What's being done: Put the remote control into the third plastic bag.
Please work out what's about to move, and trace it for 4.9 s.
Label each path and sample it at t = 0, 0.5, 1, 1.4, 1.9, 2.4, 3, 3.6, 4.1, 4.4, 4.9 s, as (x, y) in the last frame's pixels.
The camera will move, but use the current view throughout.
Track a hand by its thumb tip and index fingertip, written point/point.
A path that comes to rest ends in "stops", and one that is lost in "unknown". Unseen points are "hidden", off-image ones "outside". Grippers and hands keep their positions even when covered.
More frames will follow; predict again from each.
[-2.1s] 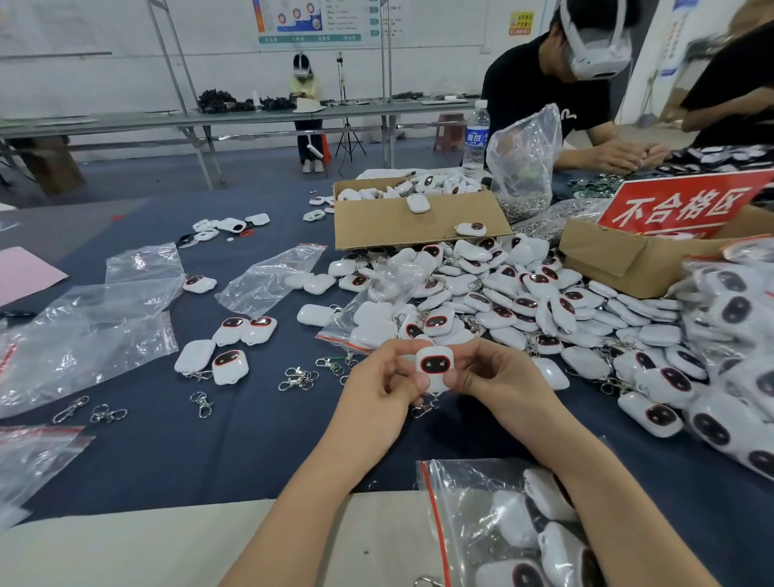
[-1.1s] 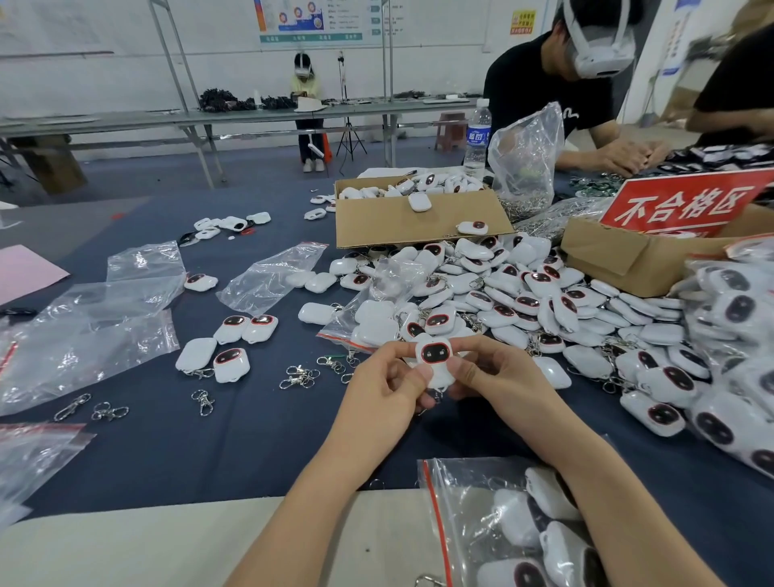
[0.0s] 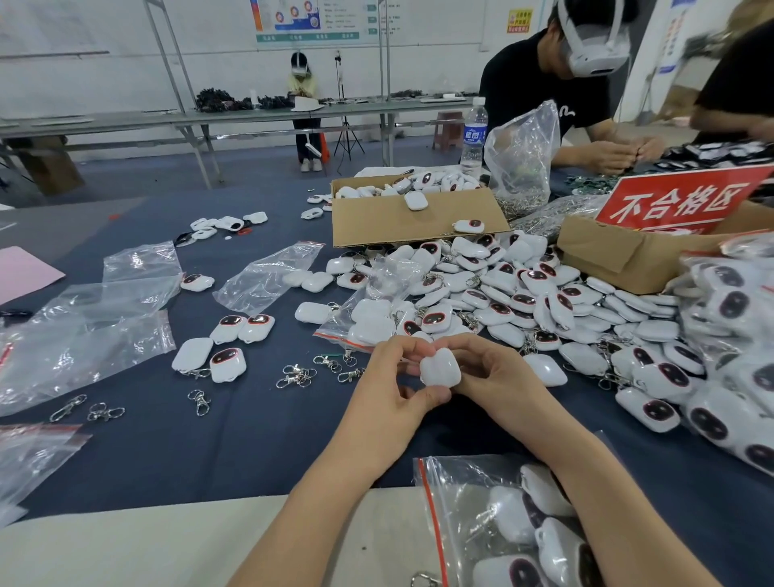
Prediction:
white keychain remote: (440, 369) (414, 347) (414, 538) (457, 513) (468, 510) stops
white keychain remote: (453, 328) (453, 328) (453, 328) (453, 328) (453, 328) (454, 343) (427, 355) (429, 365) (432, 366) (433, 367) (427, 362)
clear zip bag with red strip: (507, 522) (507, 522) (513, 540) (519, 538) (502, 524) stops
left hand: (446, 393)/(434, 353) (393, 341)/(408, 365) (396, 510)/(430, 502) (436, 506)/(450, 506) (367, 460)/(415, 426) (393, 367)/(416, 353) (419, 355)/(426, 351) (423, 363)/(429, 361) (429, 362)/(437, 360) (431, 365)/(438, 359) (434, 369)/(436, 348)
right hand: (429, 376)/(426, 348) (441, 366)/(429, 355) (418, 435)/(430, 449) (432, 453)/(424, 449) (435, 395)/(429, 391) (448, 357)/(462, 314) (439, 345)/(431, 355) (435, 360)/(432, 368) (436, 361)/(435, 368) (442, 363)/(440, 369) (436, 364)/(427, 358)

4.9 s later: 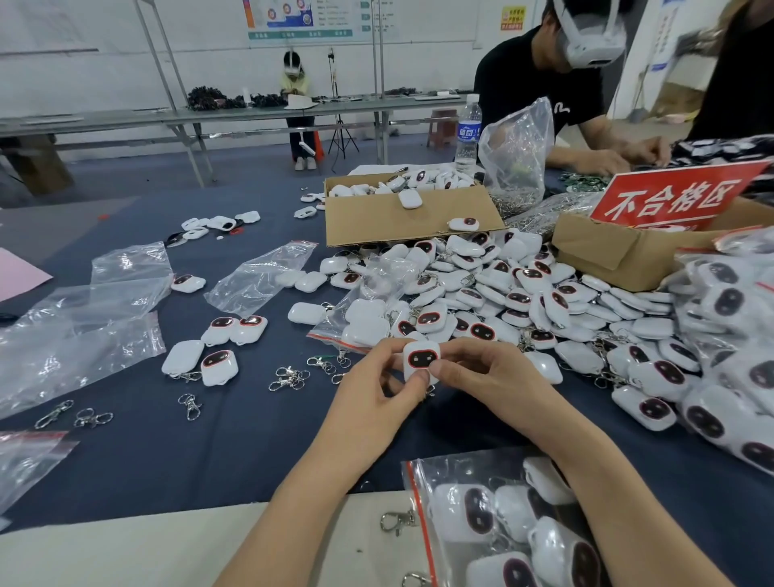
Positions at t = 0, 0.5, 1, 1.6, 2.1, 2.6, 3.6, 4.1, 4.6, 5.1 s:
left hand: (429, 370)/(431, 348) (431, 371)/(436, 346) (420, 363)/(426, 346) (422, 361)/(416, 325) (409, 364)/(419, 366) (398, 348)/(414, 335) (412, 352)/(431, 367) (413, 369)/(420, 320) (405, 366)/(429, 345) (412, 374)/(425, 359)
right hand: (431, 365)/(422, 359) (432, 369)/(424, 359) (435, 360)/(431, 346) (438, 373)/(434, 358) (444, 362)/(437, 344) (440, 365)/(427, 338) (433, 378)/(445, 363) (431, 365)/(432, 333) (433, 372)/(437, 358) (433, 376)/(435, 362)

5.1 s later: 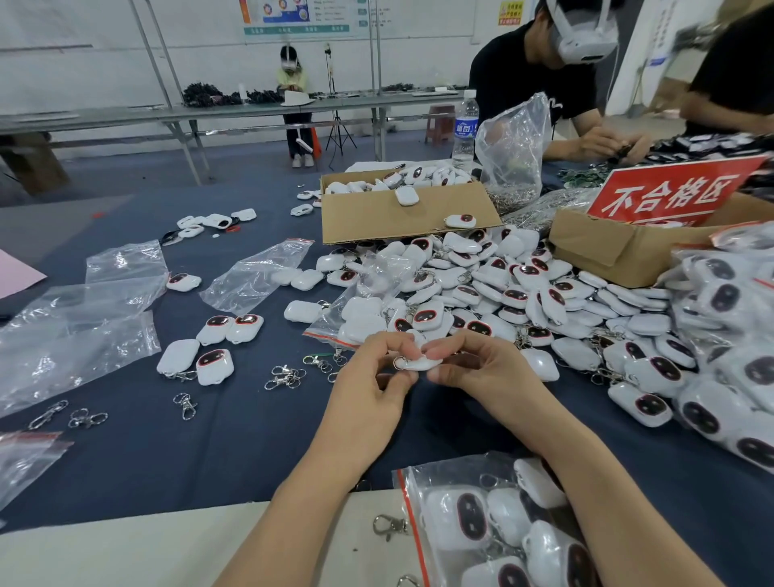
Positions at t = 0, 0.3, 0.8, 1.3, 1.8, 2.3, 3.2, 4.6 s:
white keychain remote: (418, 362) (415, 362) (417, 352) (370, 383) (410, 551) (438, 549) (477, 538) (477, 538)
white keychain remote: hidden hidden hidden (478, 339) (478, 339) (478, 339) (478, 339) (414, 365)
clear zip bag with red strip: (491, 525) (491, 525) (491, 525) (491, 525) (495, 532) (499, 536) (506, 522) (506, 522)
left hand: (408, 372)/(421, 356) (404, 373)/(407, 361) (415, 362)/(410, 340) (357, 400)/(369, 392) outside/(410, 548) outside/(431, 502) (373, 534)/(428, 529) (422, 363)/(421, 368)
right hand: (429, 373)/(431, 359) (430, 376)/(439, 373) (431, 363)/(438, 362) (419, 388)/(415, 401) (417, 466)/(408, 462) (421, 470)/(414, 467) (436, 395)/(424, 386) (420, 372)/(409, 354)

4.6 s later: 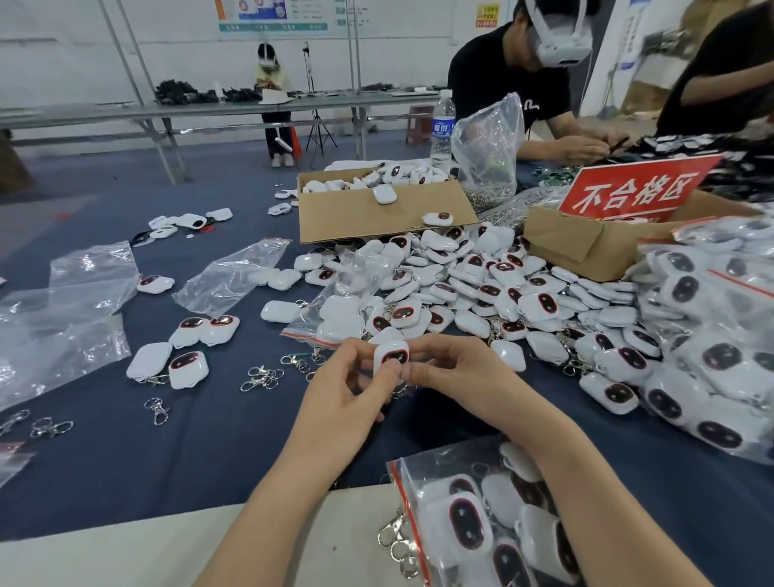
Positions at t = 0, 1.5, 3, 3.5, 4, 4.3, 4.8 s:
white keychain remote: (391, 361) (391, 357) (388, 344) (390, 354) (393, 346) (398, 348) (337, 392)
left hand: (399, 359)/(398, 364) (402, 366)/(399, 352) (387, 353)/(380, 330) (382, 366)/(383, 354) (368, 337)/(384, 329) (381, 351)/(392, 367) (311, 388)/(330, 384)
right hand: (397, 368)/(387, 350) (402, 349)/(393, 346) (407, 357)/(405, 335) (409, 361)/(406, 334) (403, 356)/(395, 330) (413, 334)/(412, 346) (422, 344)/(404, 364)

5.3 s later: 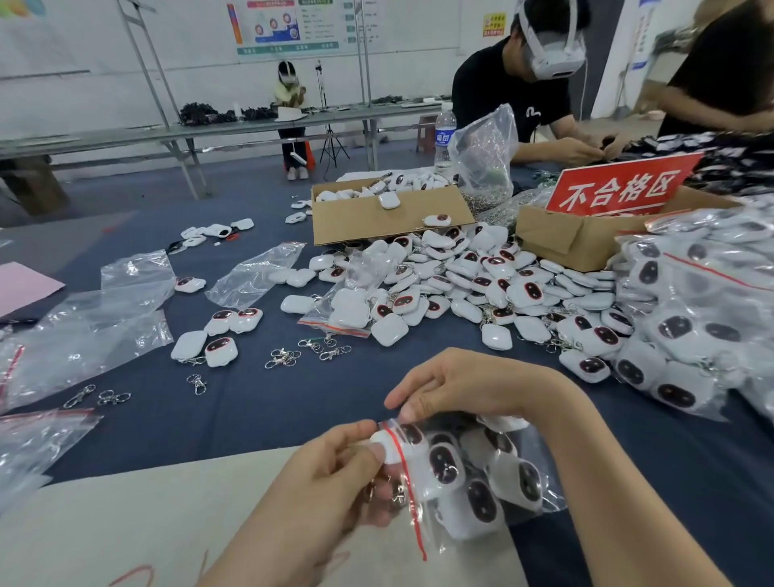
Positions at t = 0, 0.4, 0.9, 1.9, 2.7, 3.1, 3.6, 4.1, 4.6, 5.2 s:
white keychain remote: (398, 443) (443, 422) stops
white keychain remote: (389, 329) (389, 329) (389, 329) (410, 325) (410, 331) (413, 330) (413, 330) (413, 331) (414, 327) (410, 320)
left hand: (382, 454)/(392, 439) (428, 425)/(399, 407) (359, 374)/(371, 358) (407, 319)/(418, 311) (409, 320)/(423, 310) (413, 319)/(429, 309) (418, 339)/(417, 308) (419, 339)/(420, 310) (416, 334)/(411, 326) (411, 324)/(407, 308)
right hand: (398, 415)/(384, 407) (399, 411)/(381, 397) (431, 320)/(420, 316) (416, 322)/(410, 331) (416, 319)/(407, 324) (422, 320)/(416, 331) (420, 321)/(414, 325) (421, 322)/(414, 327) (418, 326)/(418, 319) (419, 335)/(416, 310)

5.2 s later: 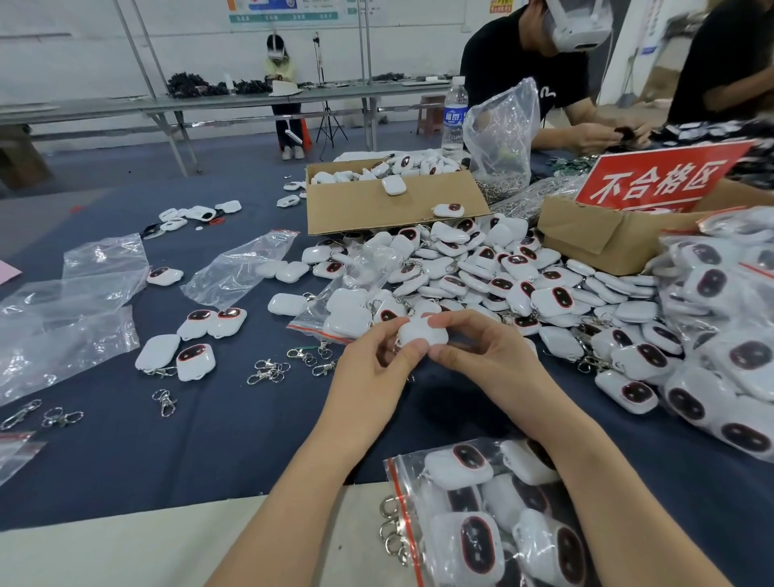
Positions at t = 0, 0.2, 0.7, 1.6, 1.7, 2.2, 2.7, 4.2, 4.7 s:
white keychain remote: (422, 333) (422, 334) (426, 338) (427, 342) (427, 344) (416, 346) (369, 529) (464, 499) hidden
clear zip bag with red strip: (491, 518) (491, 518) (491, 518) (491, 518) (491, 518) (491, 518) (498, 521) (505, 515) (536, 527)
left hand: (422, 338)/(416, 316) (419, 343)/(417, 324) (420, 349)/(415, 346) (412, 331)/(432, 331) (412, 333)/(430, 335) (402, 328)/(419, 334) (350, 496)/(377, 509) (431, 513)/(444, 487) (429, 539)/(458, 545)
right hand: (431, 350)/(429, 320) (432, 350)/(430, 308) (439, 350)/(430, 325) (442, 334)/(432, 334) (444, 337)/(435, 341) (432, 335)/(432, 347) (393, 416)/(399, 432) (476, 322)/(452, 303) (400, 407)/(392, 417)

